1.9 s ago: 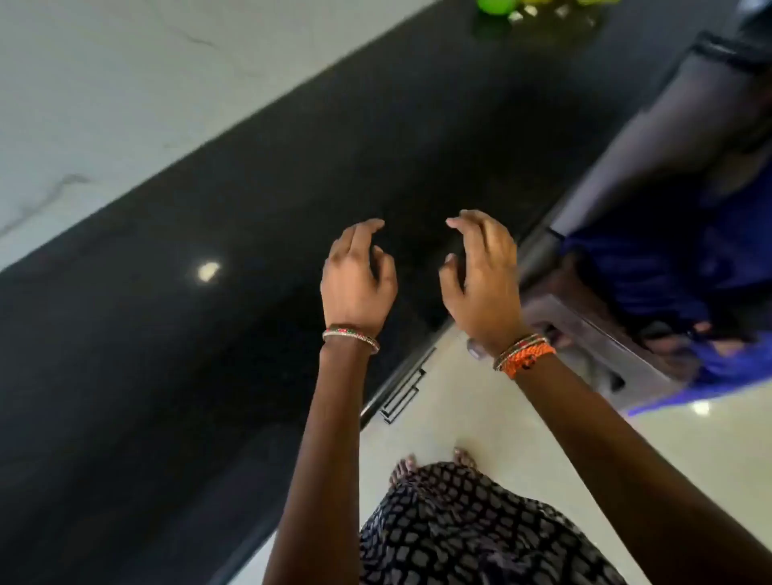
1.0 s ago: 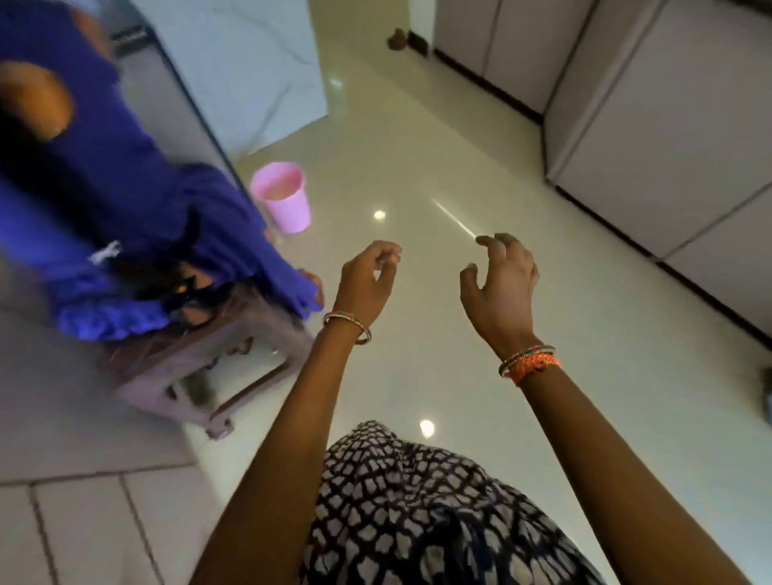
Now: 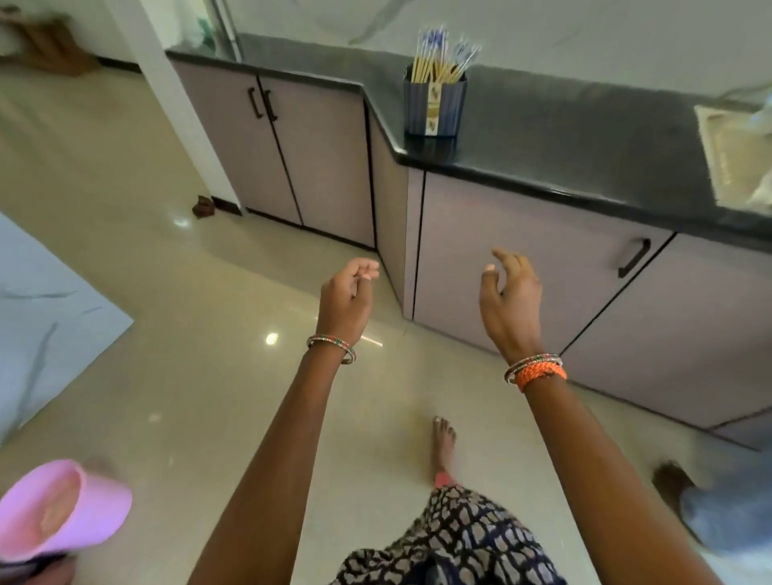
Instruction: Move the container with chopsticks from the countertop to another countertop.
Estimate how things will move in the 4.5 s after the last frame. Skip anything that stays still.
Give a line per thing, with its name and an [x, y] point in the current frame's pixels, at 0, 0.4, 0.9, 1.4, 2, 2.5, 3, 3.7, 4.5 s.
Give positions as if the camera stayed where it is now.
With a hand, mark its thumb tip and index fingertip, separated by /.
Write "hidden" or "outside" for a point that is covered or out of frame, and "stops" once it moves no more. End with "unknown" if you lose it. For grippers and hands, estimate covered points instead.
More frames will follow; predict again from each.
dark ribbed chopstick container: [434, 105] [434, 105] [434, 105] [432, 114] [386, 93] [296, 224] [229, 584] hidden hidden
left hand: [362, 275]/[376, 266] [407, 156]/[414, 151] [395, 84]/[396, 85] [403, 92]/[419, 73] [340, 75]/[354, 66] [245, 232]/[241, 219] outside unknown
right hand: [492, 266]/[494, 248] [502, 141]/[500, 135] [480, 70]/[474, 75] [463, 80]/[447, 86] [406, 51]/[388, 58] [271, 168]/[264, 181] [112, 544]/outside unknown

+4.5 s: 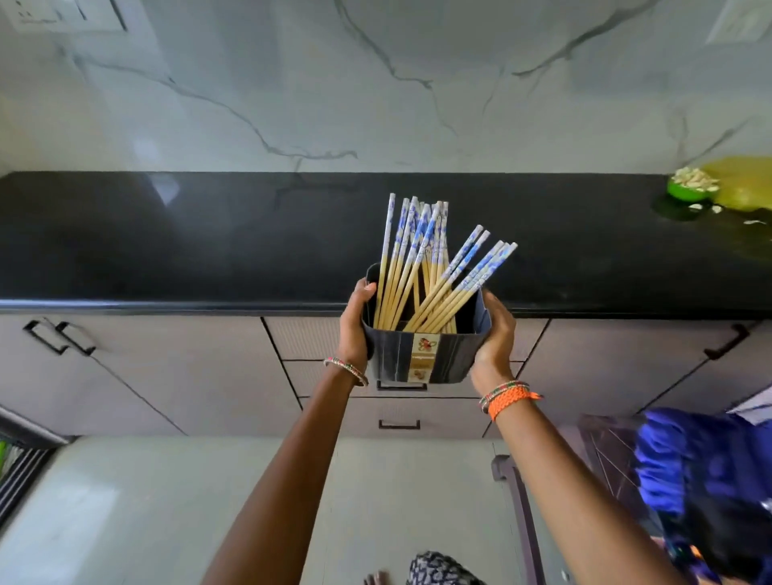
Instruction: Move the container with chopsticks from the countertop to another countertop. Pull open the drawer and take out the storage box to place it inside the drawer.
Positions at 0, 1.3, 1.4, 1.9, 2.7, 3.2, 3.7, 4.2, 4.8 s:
dark ribbed chopstick container: [426, 339] [409, 246] stops
kitchen drawer with black handle: [392, 339] [392, 339] [402, 337] [405, 354] [411, 396] [417, 453] [406, 444] stops
clear slotted storage box: hidden hidden hidden hidden [434, 384] [434, 384] [434, 384] [409, 334] [408, 411]
left hand: [374, 291]/[392, 291] [365, 318]/[378, 314] [369, 321]/[380, 318] [384, 333]/[386, 316] [419, 435]/[404, 458] [425, 554]/outside [394, 495]/[395, 498] [375, 365]/[379, 346] [348, 459]/[369, 446]
right hand: [480, 295]/[463, 287] [404, 345]/[394, 337] [401, 337]/[397, 334] [401, 354]/[401, 358] [437, 429]/[466, 458] [445, 562]/[440, 554] [457, 487]/[460, 512] [440, 372]/[436, 358] [457, 441]/[446, 443]

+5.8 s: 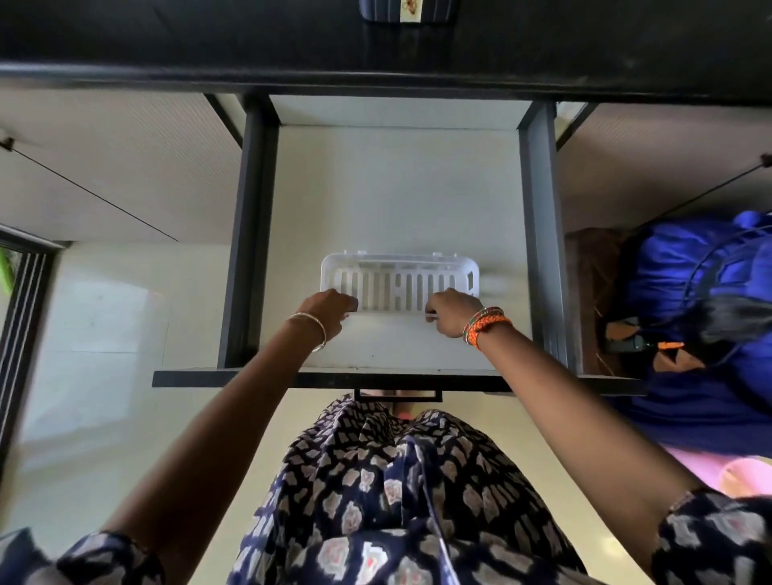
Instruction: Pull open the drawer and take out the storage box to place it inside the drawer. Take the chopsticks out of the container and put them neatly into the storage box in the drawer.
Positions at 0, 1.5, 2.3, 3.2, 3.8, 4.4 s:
pair of blue-patterned wooden chopsticks: hidden outside [412, 205] [392, 275] stops
left hand: [334, 311]/[349, 308] outside [313, 195]/[328, 206] [322, 280]/[323, 268] [319, 268]/[304, 233] outside
right hand: [441, 314]/[433, 317] outside [498, 202]/[500, 200] [442, 276]/[460, 264] [444, 277]/[443, 271] outside

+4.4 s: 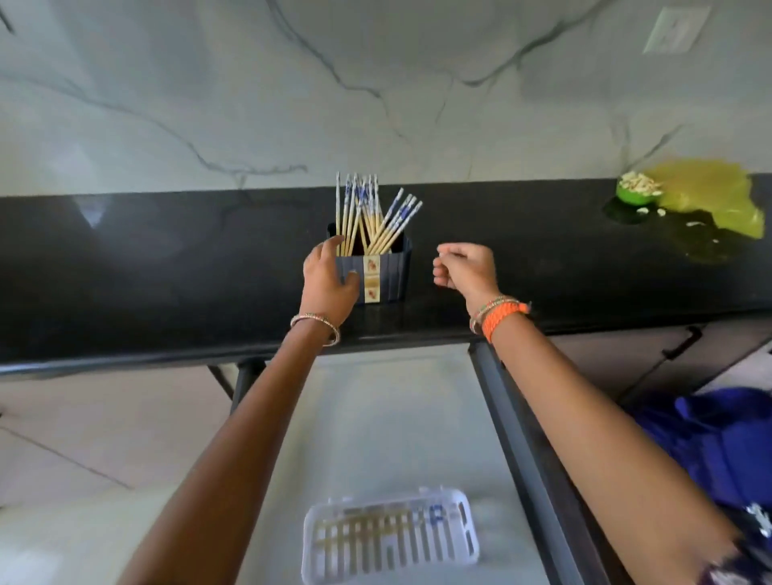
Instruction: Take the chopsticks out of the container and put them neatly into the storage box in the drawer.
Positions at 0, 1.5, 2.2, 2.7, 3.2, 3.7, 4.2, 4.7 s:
pair of blue-patterned wooden chopsticks: [399, 229] [431, 179] [404, 514] [388, 544] [384, 538] [379, 533] hidden hidden
left hand: [351, 271]/[339, 237] [339, 281]/[337, 238] [303, 513]/[299, 491] [309, 567]/[305, 522] [308, 572]/[309, 527] [307, 546]/[300, 506] [331, 294]/[332, 265] [331, 267]/[333, 244]
right hand: [444, 258]/[436, 252] [484, 144]/[483, 154] [456, 505]/[458, 507] [454, 542]/[460, 534] unknown

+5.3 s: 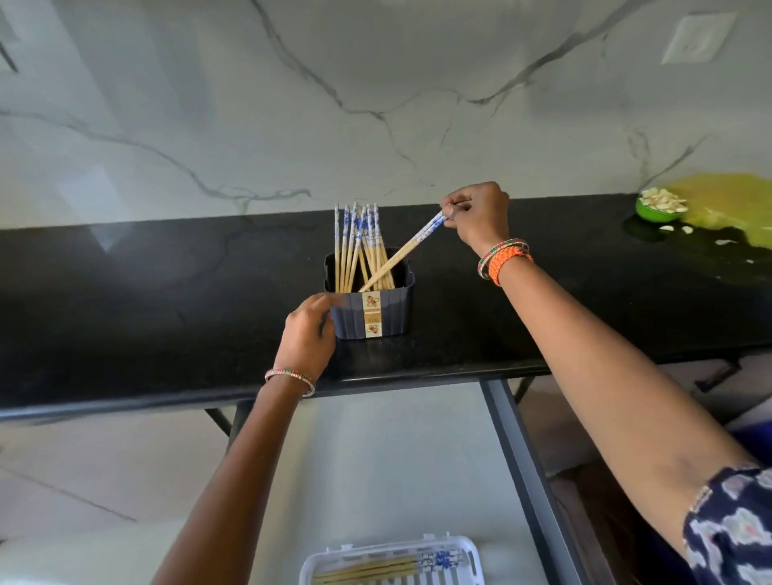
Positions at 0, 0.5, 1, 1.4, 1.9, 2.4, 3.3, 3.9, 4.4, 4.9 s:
pair of blue-patterned wooden chopsticks: [408, 248] [403, 375] [401, 570] [393, 576] [389, 570] [379, 576] hidden hidden hidden hidden
pair of blue-patterned wooden chopsticks: hidden hidden hidden hidden hidden hidden hidden [375, 252] [395, 235] [413, 312]
left hand: [325, 314]/[343, 298] [284, 477]/[310, 465] outside/[300, 579] outside/[301, 576] outside/[302, 581] outside/[300, 584] [330, 297]/[332, 277] [328, 273]/[323, 255] [328, 280]/[325, 259] [307, 354]/[312, 341]
right hand: [448, 207]/[446, 205] [496, 384]/[493, 372] [481, 578]/[471, 568] [470, 579]/[466, 564] [463, 573]/[465, 559] outside/[415, 570] [412, 260]/[406, 254] [365, 222]/[380, 236] [393, 201]/[401, 220] [461, 270]/[456, 276]

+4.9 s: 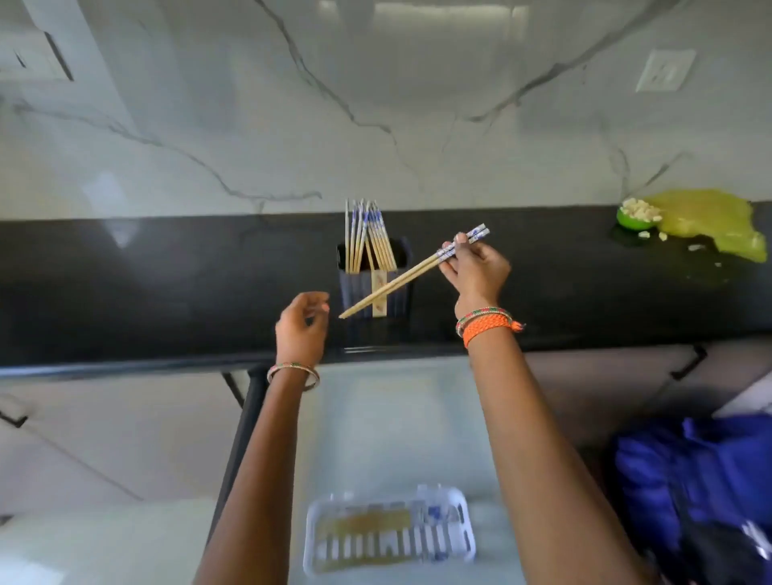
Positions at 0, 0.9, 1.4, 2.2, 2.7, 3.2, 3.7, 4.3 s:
pair of blue-patterned wooden chopsticks: [414, 273] [381, 522] [379, 531] hidden hidden hidden hidden hidden
pair of blue-patterned wooden chopsticks: hidden hidden hidden hidden [356, 236] [357, 228] [393, 201] [388, 507]
left hand: [323, 306]/[328, 297] [304, 536]/[307, 508] [305, 539]/[308, 512] [345, 278]/[339, 253] [350, 262]/[353, 267] [349, 255]/[352, 263] [323, 263]/[332, 265] [291, 519]/[295, 498]
right hand: [455, 238]/[450, 241] [428, 504]/[426, 505] [427, 511]/[421, 507] [399, 232]/[392, 227] [350, 201]/[361, 215] [356, 206]/[363, 206] [428, 172]/[425, 173] [437, 485]/[439, 486]

